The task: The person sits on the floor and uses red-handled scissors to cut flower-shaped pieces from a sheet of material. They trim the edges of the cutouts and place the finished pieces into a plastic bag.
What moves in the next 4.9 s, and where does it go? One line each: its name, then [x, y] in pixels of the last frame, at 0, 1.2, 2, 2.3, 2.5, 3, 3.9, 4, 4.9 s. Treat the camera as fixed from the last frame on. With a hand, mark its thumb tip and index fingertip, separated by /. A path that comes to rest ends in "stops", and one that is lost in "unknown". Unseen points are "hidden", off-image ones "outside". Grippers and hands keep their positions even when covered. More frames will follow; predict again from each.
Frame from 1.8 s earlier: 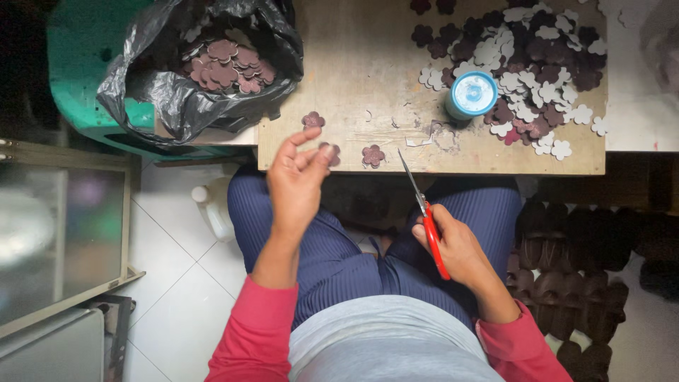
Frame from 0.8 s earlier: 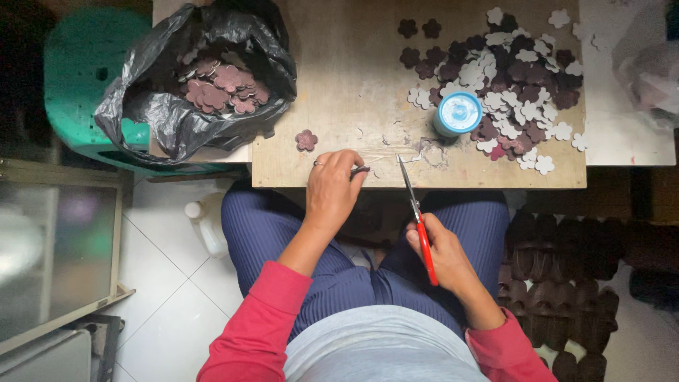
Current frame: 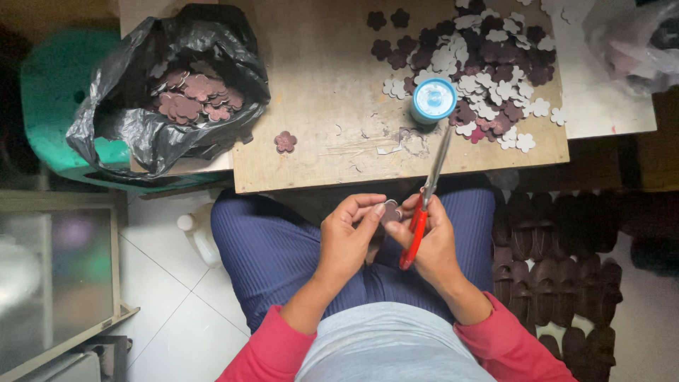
red-handled scissors: [424, 204] [391, 271] [412, 267] [414, 264] [414, 262] stops
brown flower cutout: [389, 212] [362, 236] [388, 238] [393, 236] [391, 234] [390, 227] [378, 228] stops
left hand: [380, 207]/[382, 198] [359, 238]/[352, 225] [387, 241]/[378, 229] [391, 240]/[382, 229] [390, 237]/[381, 226] [389, 229]/[380, 219] [377, 230]/[372, 217] [378, 228]/[372, 215] [376, 228]/[374, 211]
right hand: [393, 225]/[406, 209] [379, 300]/[379, 273] [404, 297]/[403, 272] [409, 295]/[405, 270] [408, 293]/[404, 267] [408, 286]/[406, 265] [405, 288]/[410, 270] [405, 287]/[406, 269] [406, 288]/[413, 273]

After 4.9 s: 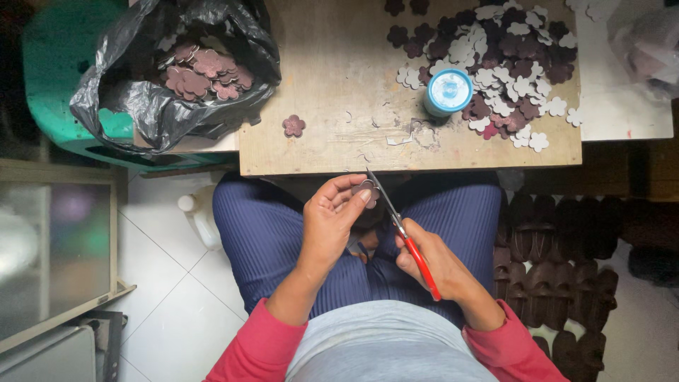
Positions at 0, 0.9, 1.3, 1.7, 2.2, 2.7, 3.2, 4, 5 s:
red-handled scissors: [401, 230] [402, 233] [402, 235] [399, 236] [402, 227] [399, 226] [398, 225] [403, 232] [405, 244]
left hand: [366, 195]/[365, 178] [371, 195]/[359, 171] [373, 199]/[359, 174] [363, 198]/[350, 171] [362, 195]/[356, 174] [369, 196]/[366, 185] [368, 197]/[368, 181] [375, 204]/[374, 186] [367, 204]/[360, 182]
right hand: [394, 258]/[403, 246] [397, 261]/[396, 244] [394, 262]/[401, 247] [391, 265]/[407, 255] [400, 253]/[388, 234] [395, 254]/[388, 236] [390, 255]/[390, 235] [396, 265]/[399, 244] [397, 275]/[414, 262]

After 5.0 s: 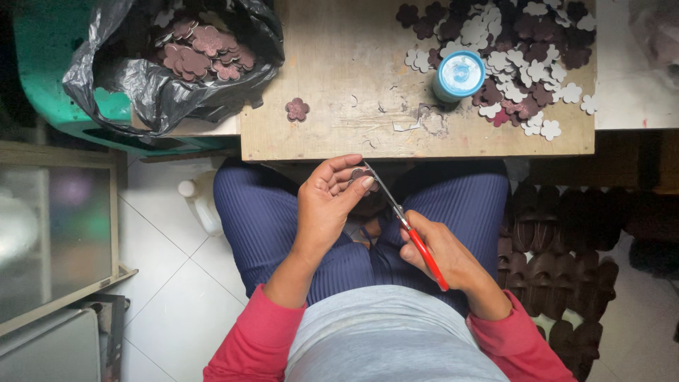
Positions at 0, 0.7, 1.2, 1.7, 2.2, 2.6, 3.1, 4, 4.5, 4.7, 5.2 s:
red-handled scissors: [404, 222] [403, 211] [402, 211] [403, 202] [401, 201] [403, 201] [407, 204] stops
brown flower cutout: [364, 179] [366, 176] [366, 179] [359, 175] [358, 175] [360, 175] [362, 177] [360, 168] [363, 169] [362, 169] [358, 165]
left hand: [367, 181]/[361, 159] [364, 176]/[359, 158] [368, 180]/[363, 155] [367, 181]/[361, 147] [368, 183]/[363, 146] [371, 184]/[364, 147] [372, 185]/[365, 145] [366, 176]/[352, 140] [372, 176]/[361, 146] stops
right hand: [397, 252]/[412, 241] [404, 239]/[390, 222] [395, 240]/[393, 223] [383, 243]/[411, 196] [378, 244]/[410, 194] [379, 244]/[413, 198] [383, 245]/[417, 200] [398, 238]/[396, 224] [395, 238]/[405, 230] [395, 239]/[407, 232] [402, 235]/[401, 225]

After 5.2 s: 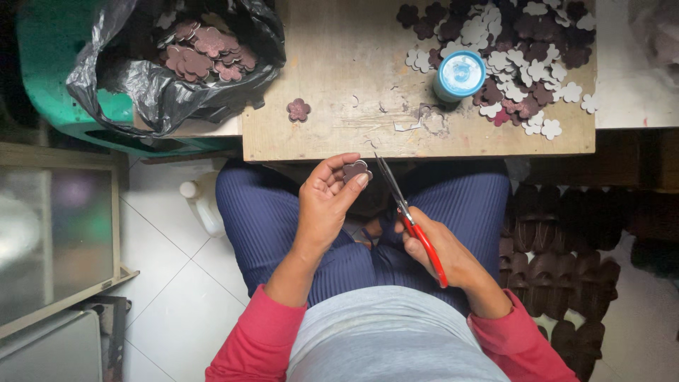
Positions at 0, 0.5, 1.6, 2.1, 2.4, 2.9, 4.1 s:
brown flower cutout: [358, 172] [362, 172] [359, 175] [368, 181] [366, 181] [365, 184] [362, 173]
left hand: [362, 178]/[357, 157] [366, 178]/[359, 151] [366, 181]/[362, 161] [373, 190]/[363, 159] [373, 192]/[364, 160] [373, 193]/[364, 161] [353, 173]/[355, 160]
right hand: [403, 242]/[401, 231] [401, 241]/[401, 231] [390, 251]/[413, 218] [387, 249]/[416, 200] [386, 250]/[414, 200] [384, 253]/[414, 207] [401, 234]/[393, 221]

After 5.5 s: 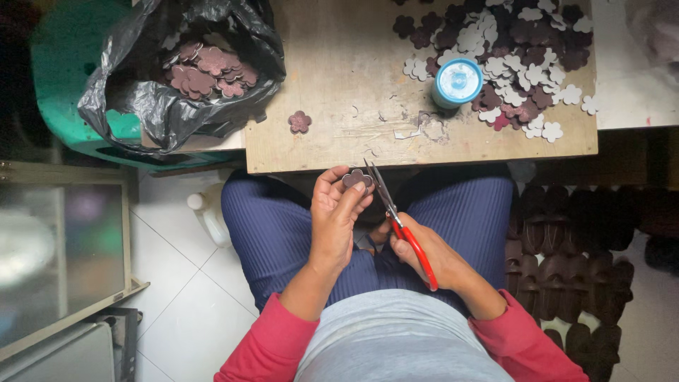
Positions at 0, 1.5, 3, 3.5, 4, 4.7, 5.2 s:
left hand: [360, 186]/[349, 173] [364, 186]/[353, 182] [364, 188]/[353, 181] [357, 181]/[348, 167] [320, 172]/[343, 166] [353, 180]/[354, 166] [358, 185]/[359, 170]
right hand: [393, 244]/[386, 234] [388, 244]/[391, 230] [395, 245]/[408, 241] [400, 229]/[393, 227] [401, 225]/[392, 228] [387, 242]/[404, 218] [382, 247]/[407, 202]

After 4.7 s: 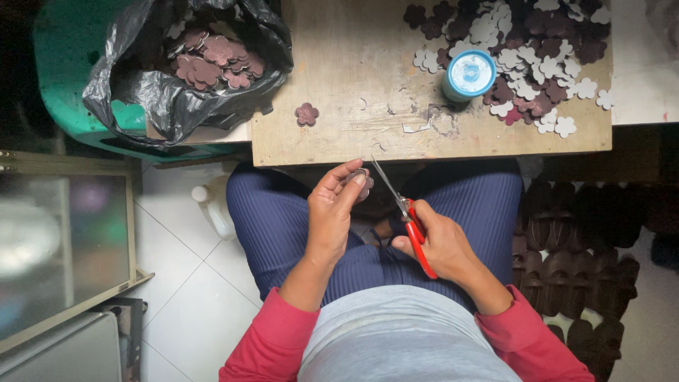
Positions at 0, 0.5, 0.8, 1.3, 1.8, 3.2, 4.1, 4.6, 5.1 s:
left hand: [359, 179]/[360, 164] [364, 183]/[365, 168] [373, 187]/[372, 169] [373, 188]/[373, 170] [374, 187]/[373, 171] [373, 188]/[372, 169] [353, 171]/[357, 155] [325, 160]/[354, 153] [360, 172]/[353, 157]
right hand: [392, 241]/[410, 217] [387, 247]/[413, 202] [386, 243]/[420, 202] [385, 244]/[420, 200] [384, 242]/[421, 200] [387, 248]/[423, 204] [397, 226]/[420, 225] stops

